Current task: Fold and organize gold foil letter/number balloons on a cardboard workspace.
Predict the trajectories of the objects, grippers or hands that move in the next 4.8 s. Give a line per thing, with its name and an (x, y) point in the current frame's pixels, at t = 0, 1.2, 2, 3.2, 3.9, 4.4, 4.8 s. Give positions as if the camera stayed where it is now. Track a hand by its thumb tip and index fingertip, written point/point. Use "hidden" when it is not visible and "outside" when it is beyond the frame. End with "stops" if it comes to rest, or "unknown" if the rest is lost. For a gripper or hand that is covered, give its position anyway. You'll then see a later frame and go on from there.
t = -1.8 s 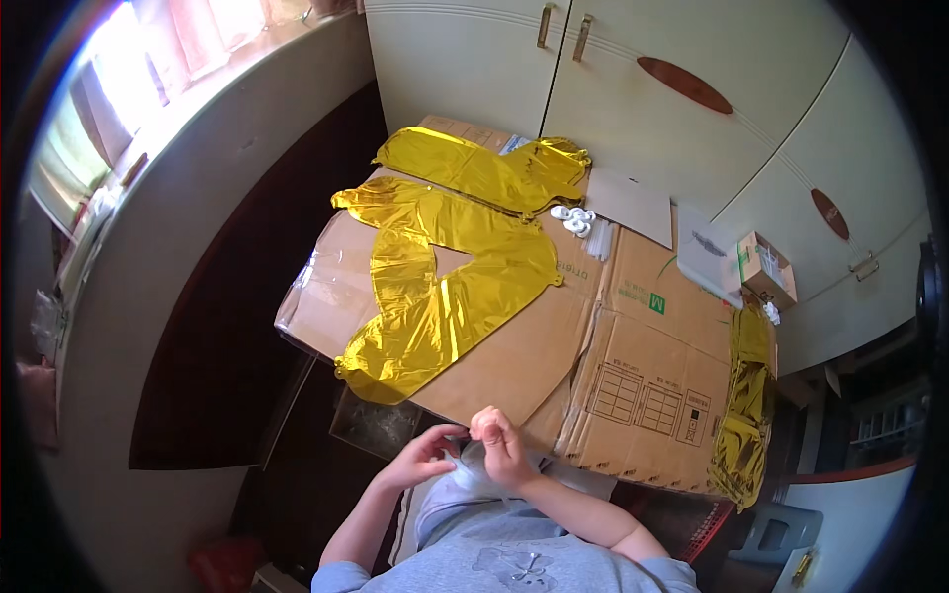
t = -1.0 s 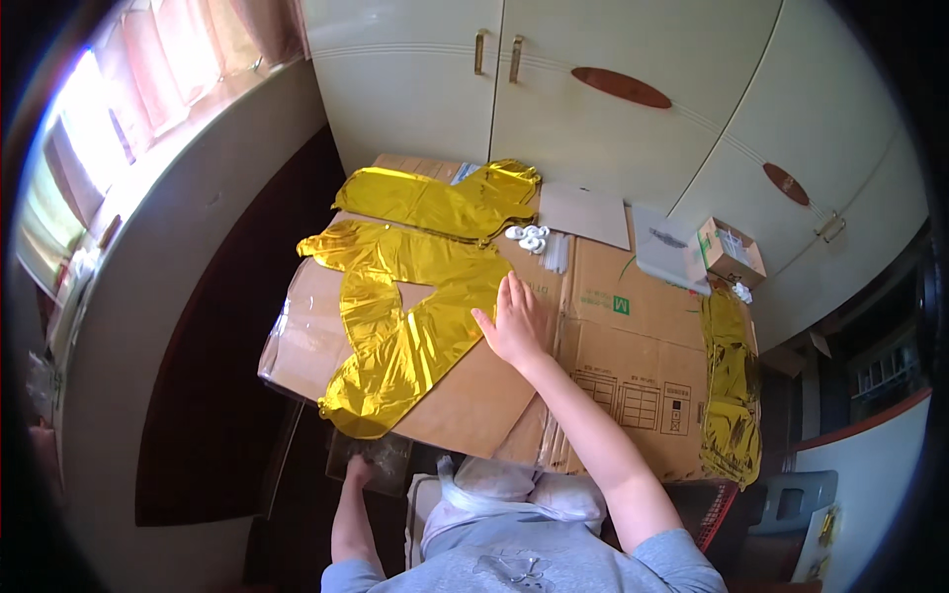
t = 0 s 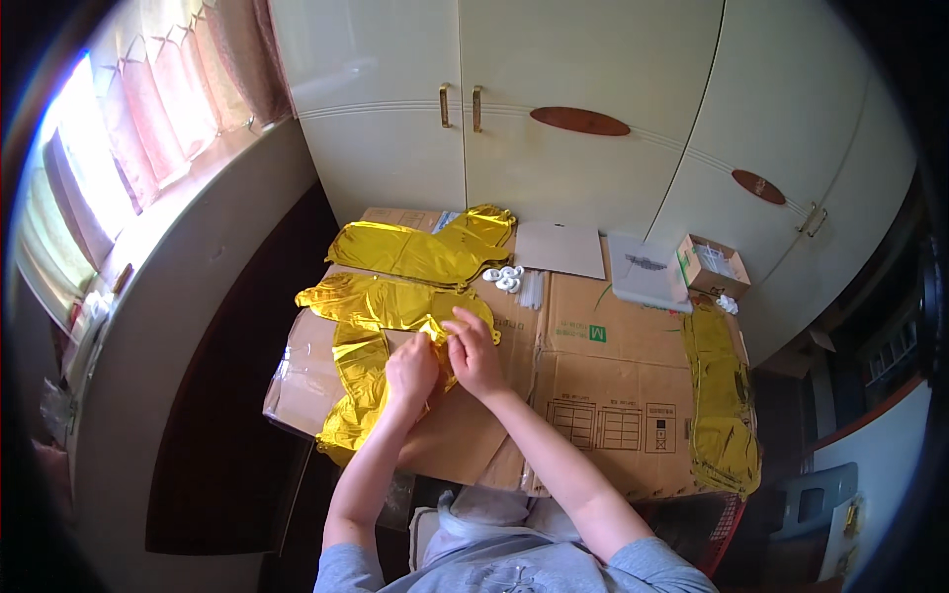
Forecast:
gold foil letter A balloon: (393, 344) (397, 413) (596, 389) (610, 391) stops
left hand: (433, 344)/(424, 342) (441, 374)/(440, 381) unknown
right hand: (451, 337)/(452, 324) (479, 436)/(480, 384) (636, 402)/(646, 368) (691, 448)/(708, 422) (711, 439)/(712, 441) (717, 439)/(713, 440) (749, 430)/(743, 427)

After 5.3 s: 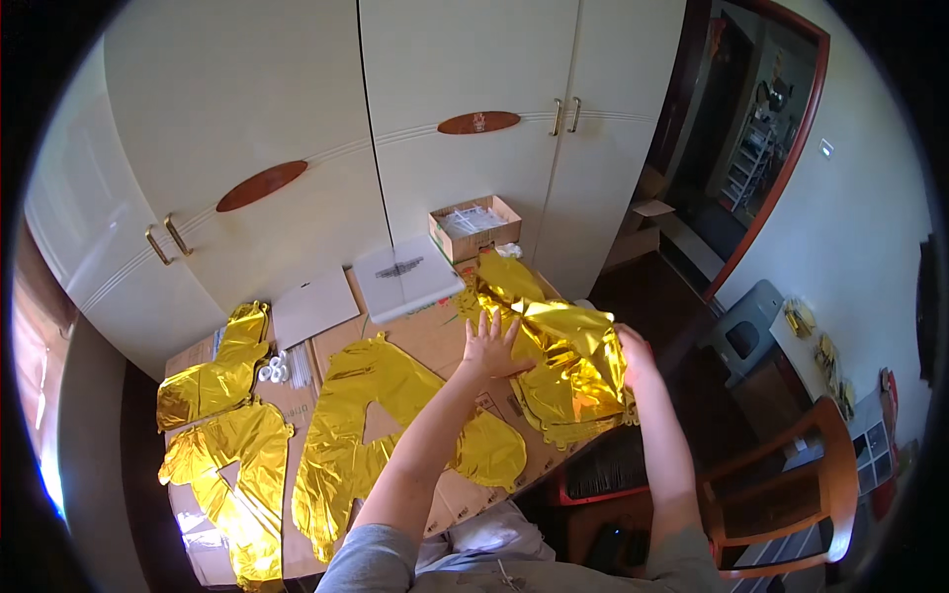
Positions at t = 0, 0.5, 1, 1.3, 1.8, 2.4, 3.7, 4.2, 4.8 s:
gold foil letter L balloon: (564, 338) (674, 298) (488, 408) (438, 430) (409, 455) (414, 449) (404, 459) stops
left hand: (536, 363)/(518, 317) (534, 359)/(512, 316) (461, 403)/(432, 369) (389, 399)/(372, 384) (381, 410)/(351, 372) (390, 419)/(367, 385) (233, 387)/(234, 378) (238, 394)/(239, 389) (232, 387)/(234, 388)
right hand: (616, 324)/(606, 323) (702, 271)/(694, 271) (449, 480)/(446, 474) (422, 501)/(418, 493) (435, 489)/(435, 471) (475, 425)/(469, 402) (286, 401)/(275, 385) (258, 387)/(253, 377) (255, 391)/(259, 380)

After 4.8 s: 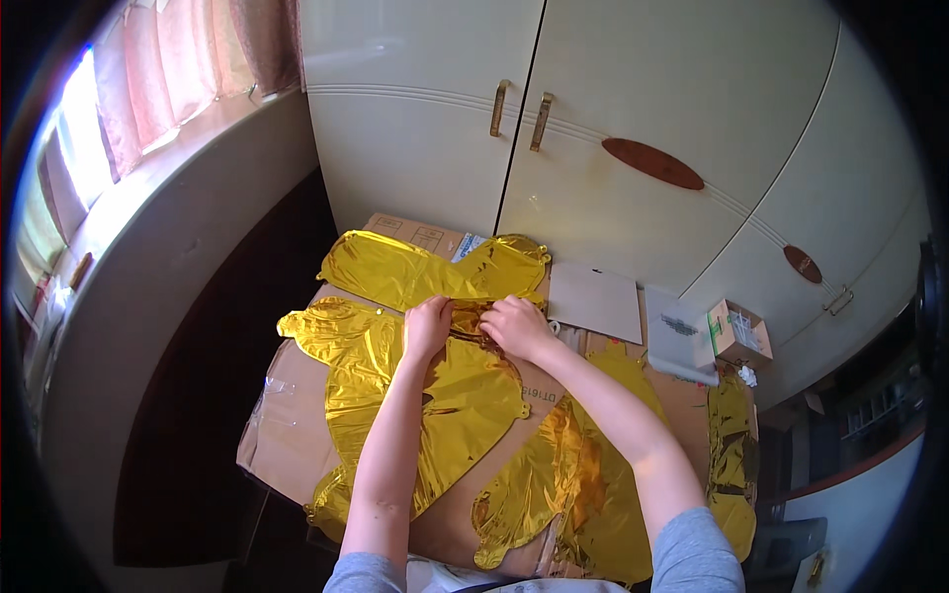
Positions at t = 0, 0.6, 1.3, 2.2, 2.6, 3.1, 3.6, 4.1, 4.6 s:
gold foil letter L balloon: (437, 276) (435, 272) (432, 272) (435, 273) (390, 206) (431, 299) (648, 390) (699, 471) (602, 480)
left hand: (449, 304)/(446, 304) (448, 305)/(445, 302) (448, 308)/(446, 304) (447, 305)/(444, 302) (340, 194)/(344, 181) (397, 190)/(397, 178) (632, 396)/(668, 388) (654, 465)/(677, 461) (554, 512)/(564, 502)
right hand: (477, 329)/(486, 320) (471, 320)/(477, 308) (473, 292)/(486, 294) (468, 329)/(491, 312) (458, 326)/(467, 289) (497, 327)/(482, 317) (707, 400)/(710, 374) (766, 495)/(794, 465) (658, 550)/(673, 533)

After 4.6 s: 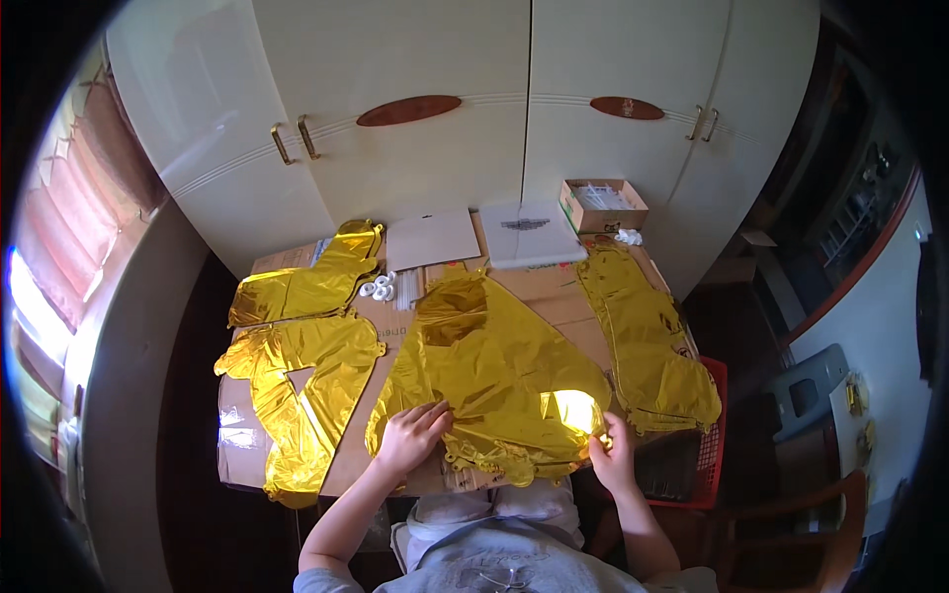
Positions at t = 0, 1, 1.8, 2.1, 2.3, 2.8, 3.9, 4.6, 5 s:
left hand: (443, 427)/(446, 415) (465, 393)/(464, 360) (464, 407)/(461, 364) unknown
right hand: (591, 438)/(598, 416) (607, 436)/(611, 419) (599, 449)/(607, 418) (599, 444)/(613, 408) (566, 427)/(573, 392) (491, 421)/(488, 391) (528, 342)/(536, 315) (528, 342)/(518, 338) (511, 366)/(503, 353)

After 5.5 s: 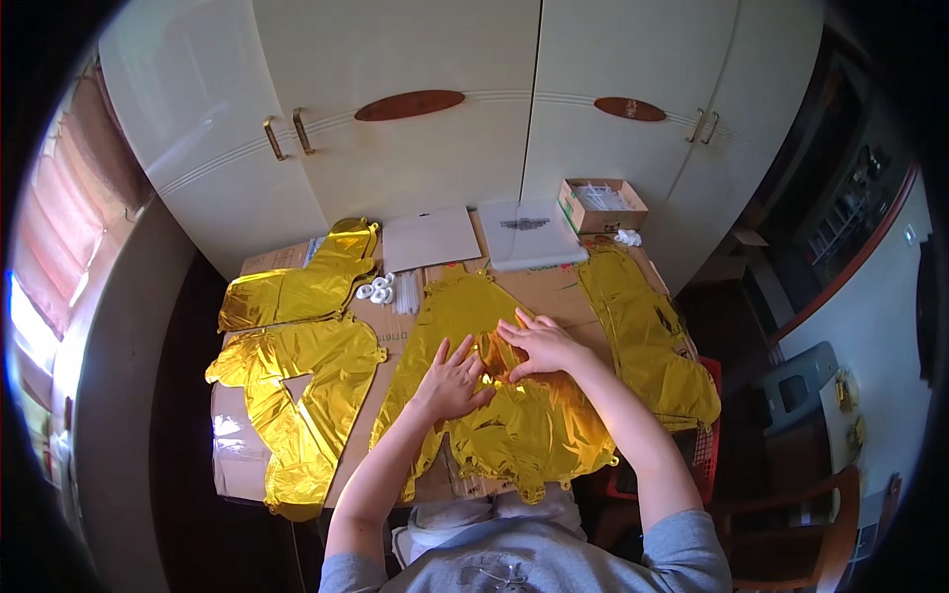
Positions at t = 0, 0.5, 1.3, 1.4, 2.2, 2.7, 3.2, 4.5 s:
gold foil letter L balloon: (504, 397) (499, 399) (508, 406) (508, 406) (498, 411) stops
left hand: (492, 390)/(478, 358) (503, 381)/(508, 363) (502, 377)/(514, 354) (501, 379)/(515, 359) (508, 394)/(519, 362) (504, 423)/(520, 361) (502, 424)/(520, 361) unknown
right hand: (511, 383)/(501, 327) (510, 385)/(497, 323) (592, 426)/(613, 401) (611, 453)/(624, 446) (496, 480)/(499, 475) (487, 490)/(486, 482) (529, 443)/(531, 417) (523, 461)/(522, 414)

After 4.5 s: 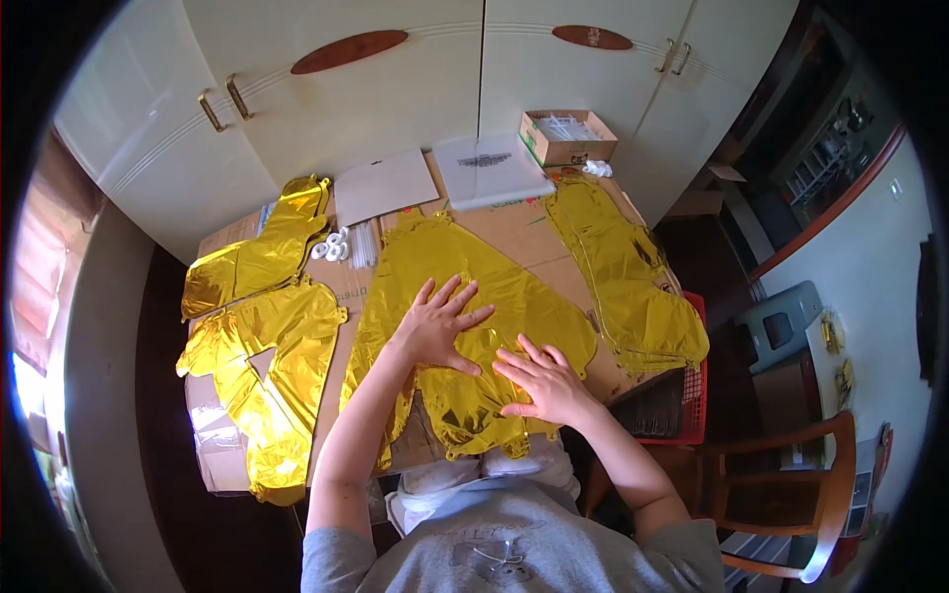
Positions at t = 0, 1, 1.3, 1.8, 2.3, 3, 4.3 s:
gold foil letter L balloon: (548, 390) (548, 390) (548, 390) (506, 402) (490, 400) (489, 402) (483, 408)
right hand: (504, 413)/(499, 362) (540, 451)/(525, 428) (564, 431)/(568, 434) (521, 442)/(527, 438) (516, 418)/(507, 401) (511, 419)/(497, 395) unknown

